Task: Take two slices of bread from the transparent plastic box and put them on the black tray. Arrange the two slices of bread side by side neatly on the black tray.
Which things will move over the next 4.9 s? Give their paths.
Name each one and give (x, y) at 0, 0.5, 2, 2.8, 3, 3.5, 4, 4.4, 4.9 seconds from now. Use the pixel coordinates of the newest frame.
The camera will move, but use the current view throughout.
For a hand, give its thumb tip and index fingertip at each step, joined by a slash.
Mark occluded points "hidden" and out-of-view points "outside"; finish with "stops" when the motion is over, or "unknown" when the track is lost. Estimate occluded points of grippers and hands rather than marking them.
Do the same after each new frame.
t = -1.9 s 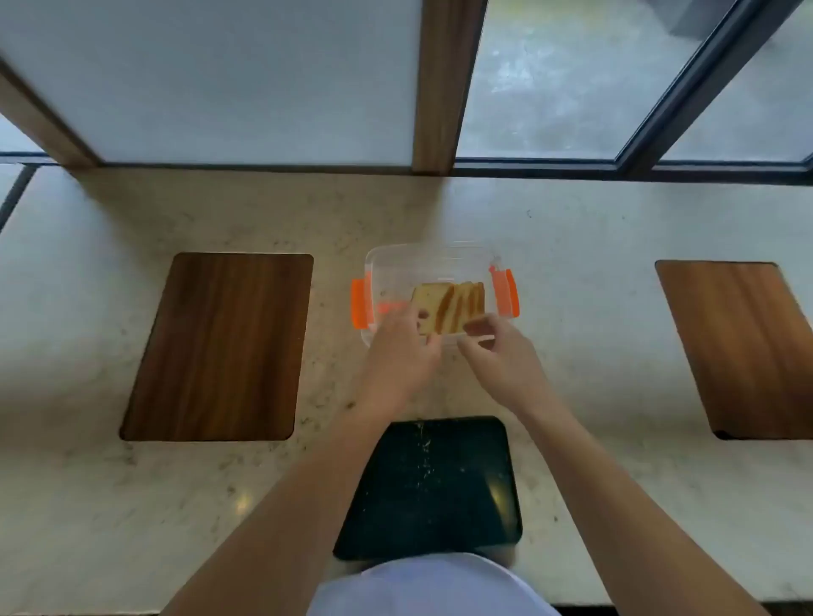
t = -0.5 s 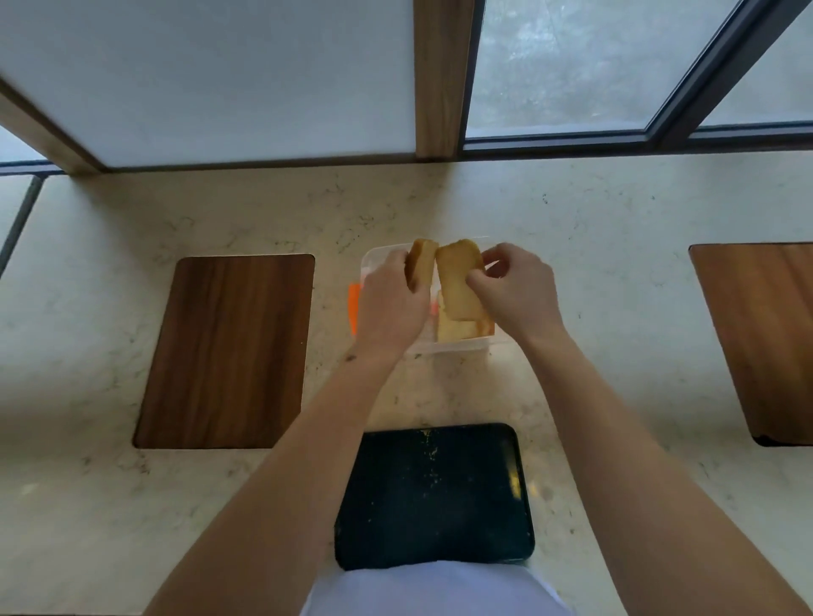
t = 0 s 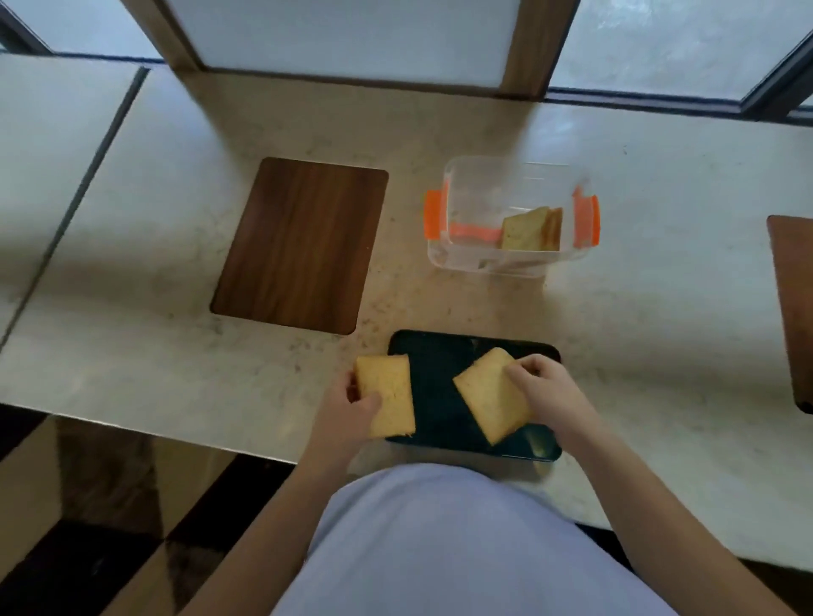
pale bread slice: (386, 395) (365, 392) (368, 381) (381, 375) (403, 376) (439, 391) (420, 415) stops
bread heel slice with browned side: (493, 395) (477, 414) (415, 362) (416, 355) (424, 357) stops
left hand: (378, 390)/(373, 377) (357, 391)/(346, 364) (358, 380)/(345, 354) (372, 373)/(367, 351) (395, 381)/(393, 358) (428, 376)/(427, 360) (395, 404)/(396, 395) (377, 410)/(391, 403) (384, 415)/(390, 388)
right hand: (506, 364)/(504, 370) (470, 379)/(484, 381) (424, 395)/(430, 337) (419, 373)/(426, 333) (442, 391)/(446, 353) (459, 406)/(461, 414) (441, 431)/(451, 442) (454, 420)/(455, 418) (451, 434)/(452, 411)

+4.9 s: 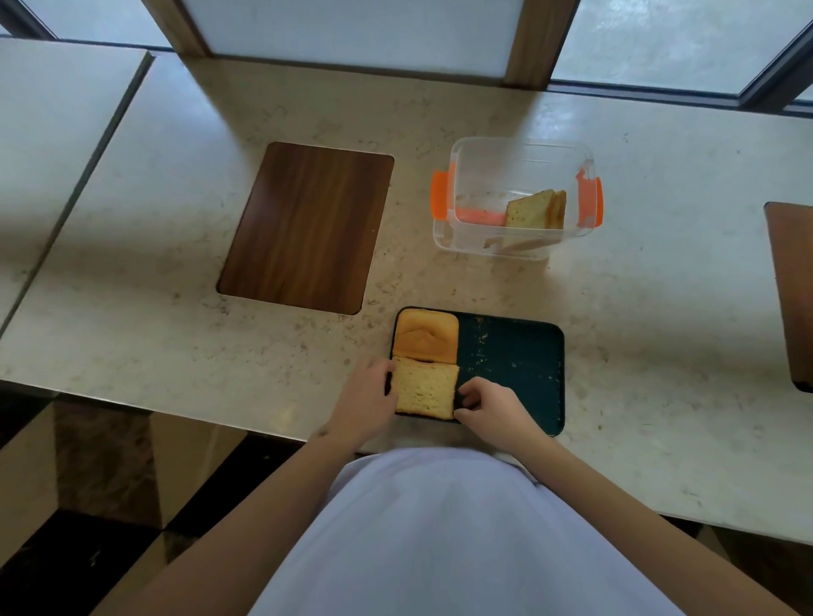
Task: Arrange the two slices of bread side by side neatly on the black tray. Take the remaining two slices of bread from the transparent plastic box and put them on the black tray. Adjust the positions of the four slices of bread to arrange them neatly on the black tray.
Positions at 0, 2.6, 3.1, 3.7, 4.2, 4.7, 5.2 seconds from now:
pale bread slice: (530, 211) hidden hidden (488, 295) (443, 369) (442, 365) (449, 371)
pale bread slice: (558, 210) hidden (527, 197) (532, 291) (518, 398) (529, 356) (524, 353)

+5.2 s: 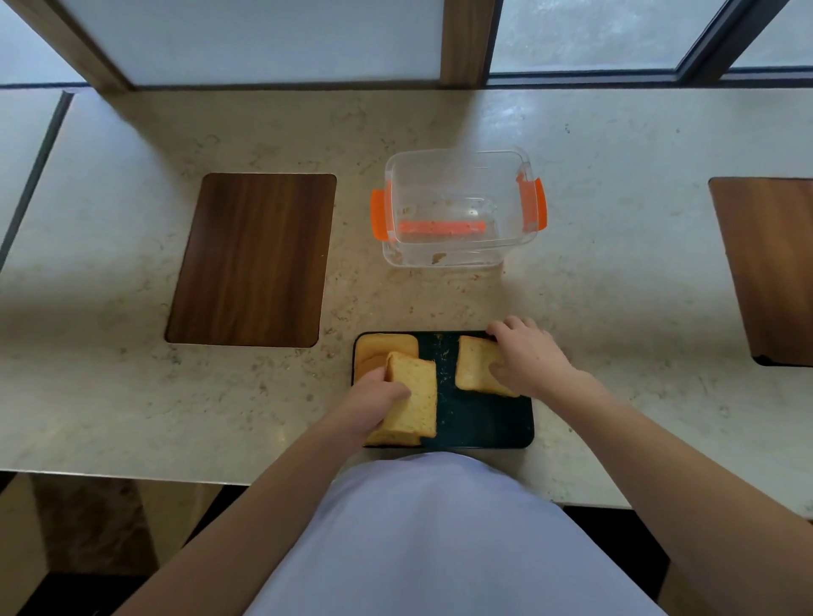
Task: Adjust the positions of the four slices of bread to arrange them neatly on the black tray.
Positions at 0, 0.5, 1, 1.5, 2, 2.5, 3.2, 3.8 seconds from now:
pale bread slice: (412, 395) (418, 387) (424, 380) (439, 379) (440, 383) (458, 373) (492, 420) (494, 418)
left hand: (407, 391)/(409, 376) (415, 380)/(415, 367) (421, 373)/(424, 363) (433, 372)/(435, 363) (432, 372)/(439, 364) (450, 375)/(445, 356) (472, 423)/(462, 417) (466, 424)/(458, 404)
right hand: (496, 364)/(489, 331) (503, 383)/(487, 334) (497, 383)/(493, 332) (490, 364)/(497, 330) (495, 388)/(503, 336) (491, 361)/(498, 357) (519, 407)/(527, 411) (524, 418)/(525, 400)

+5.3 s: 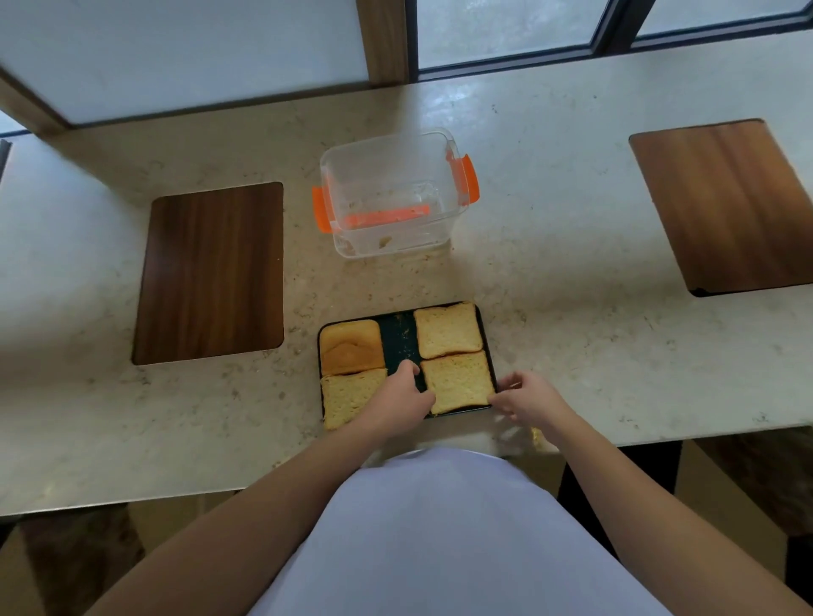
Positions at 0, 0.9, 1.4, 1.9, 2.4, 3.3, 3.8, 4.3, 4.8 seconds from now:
left hand: (430, 391)/(418, 369) (325, 362)/(328, 356) (333, 356)/(326, 357) (331, 356)/(336, 350) (320, 409)/(329, 391) (375, 361)/(375, 352) (426, 334)/(426, 335) (417, 329)/(403, 326) (428, 376)/(421, 374)
right hand: (489, 400)/(498, 391) (386, 352)/(391, 331) (379, 343)/(389, 334) (383, 345)/(394, 331) (383, 392)/(392, 383) (449, 336)/(448, 335) (465, 334)/(474, 335) (454, 332)/(461, 334) (476, 375)/(485, 366)

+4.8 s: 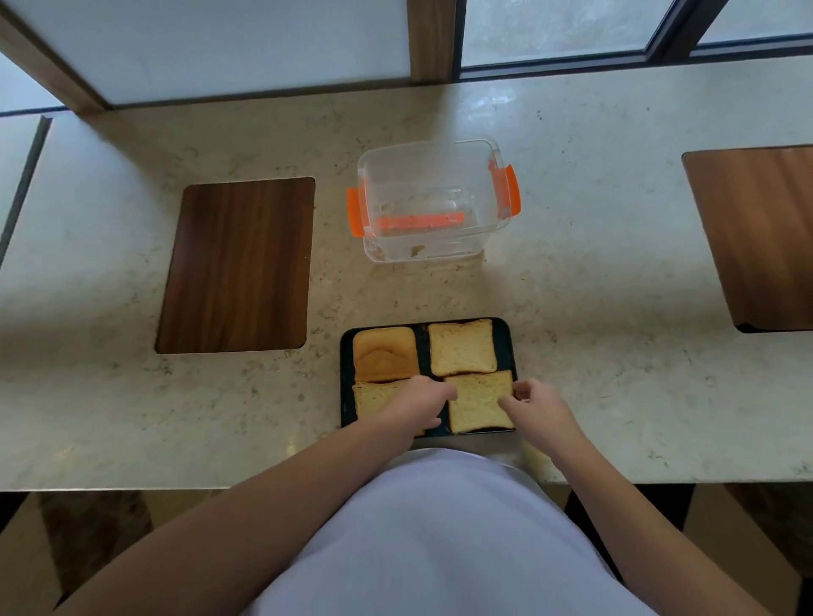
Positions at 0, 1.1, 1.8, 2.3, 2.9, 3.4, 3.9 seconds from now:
left hand: (451, 393)/(443, 389) (404, 381)/(403, 374) (354, 385)/(356, 383) (358, 378)/(348, 380) (436, 374)/(431, 369) (443, 372)/(440, 371) (444, 365)/(437, 362)
right hand: (501, 397)/(510, 387) (480, 390)/(492, 366) (412, 382)/(414, 371) (414, 384)/(410, 388) (503, 374)/(507, 359) (490, 369)/(492, 361) (494, 369)/(499, 375)

